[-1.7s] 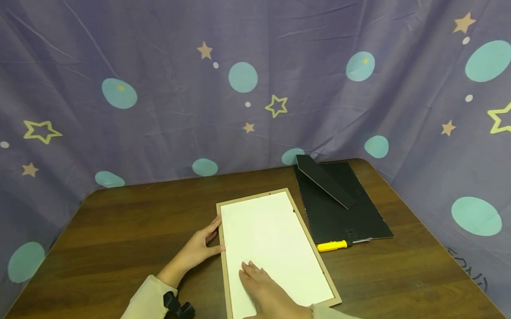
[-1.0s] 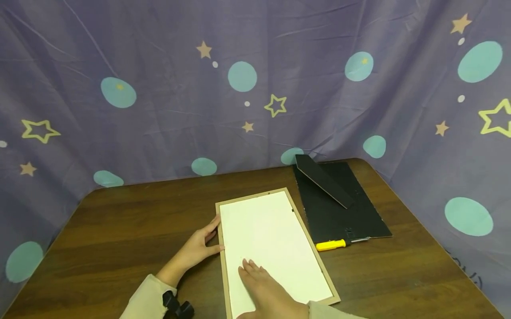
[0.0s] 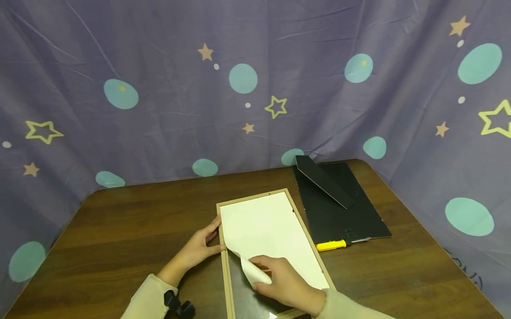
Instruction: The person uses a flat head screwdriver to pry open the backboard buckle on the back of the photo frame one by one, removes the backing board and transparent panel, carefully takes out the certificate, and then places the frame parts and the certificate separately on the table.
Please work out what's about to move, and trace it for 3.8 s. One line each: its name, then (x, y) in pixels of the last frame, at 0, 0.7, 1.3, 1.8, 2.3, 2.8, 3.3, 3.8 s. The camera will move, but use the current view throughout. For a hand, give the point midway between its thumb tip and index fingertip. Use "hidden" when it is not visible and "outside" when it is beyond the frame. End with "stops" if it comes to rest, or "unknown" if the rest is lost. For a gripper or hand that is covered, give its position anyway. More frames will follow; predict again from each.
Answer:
white paper certificate: (271, 245) (268, 235) (254, 233) (249, 236) (245, 243) (245, 242) (234, 237) hidden
left hand: (218, 232) (218, 233) (217, 234) (218, 235) (219, 242) (219, 238) (220, 236) unknown
right hand: (244, 271) (270, 242) (274, 237) (275, 244) (274, 256) (268, 255) (263, 251) unknown

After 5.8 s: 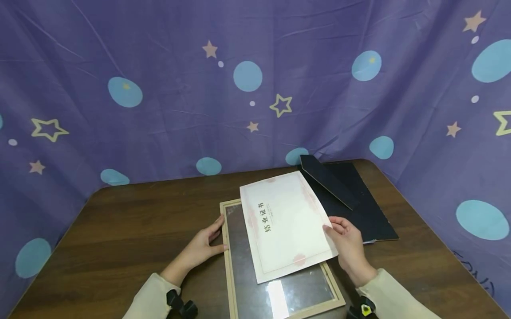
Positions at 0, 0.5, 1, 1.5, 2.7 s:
white paper certificate: (286, 223) (283, 221) (276, 229) (276, 226) hidden
right hand: (319, 223) (313, 224) (305, 238) (309, 228) unknown

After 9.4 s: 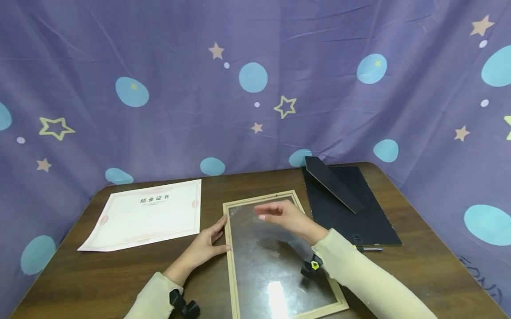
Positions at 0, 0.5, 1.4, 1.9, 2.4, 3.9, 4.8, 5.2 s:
transparent panel: (277, 253) (277, 253) (277, 253) (277, 253) (277, 253) (281, 242) (276, 243) (277, 244)
left hand: (224, 231) (224, 233) (230, 266) (228, 272) (230, 280) (235, 278) stops
right hand: (251, 213) (266, 238) (258, 279) (255, 292) (255, 287) (258, 271) (246, 293) (244, 295)

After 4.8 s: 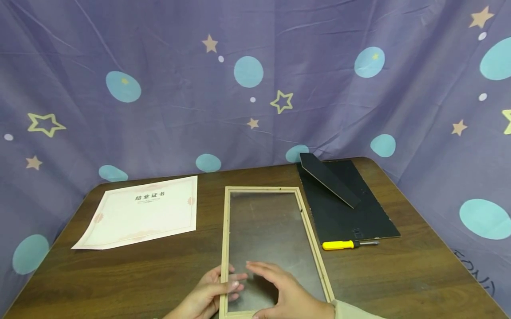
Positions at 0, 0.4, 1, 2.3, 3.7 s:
transparent panel: (271, 245) (270, 245) (271, 246) (291, 217) (214, 199)
left hand: (231, 278) (231, 278) (235, 277) (226, 266) (227, 270)
right hand: (243, 291) (241, 292) (246, 292) (323, 207) (262, 175)

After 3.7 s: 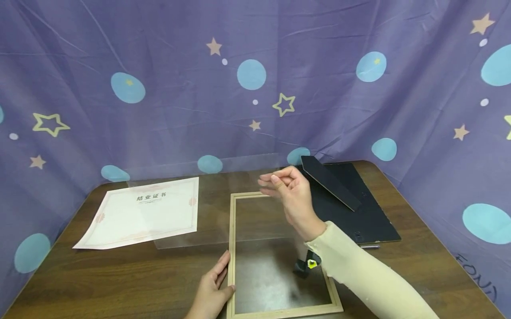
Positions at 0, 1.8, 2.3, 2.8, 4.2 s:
transparent panel: (216, 200) (109, 270) (102, 279) (104, 272) (102, 277)
right hand: (265, 177) (162, 229) (160, 243) (165, 245) unknown

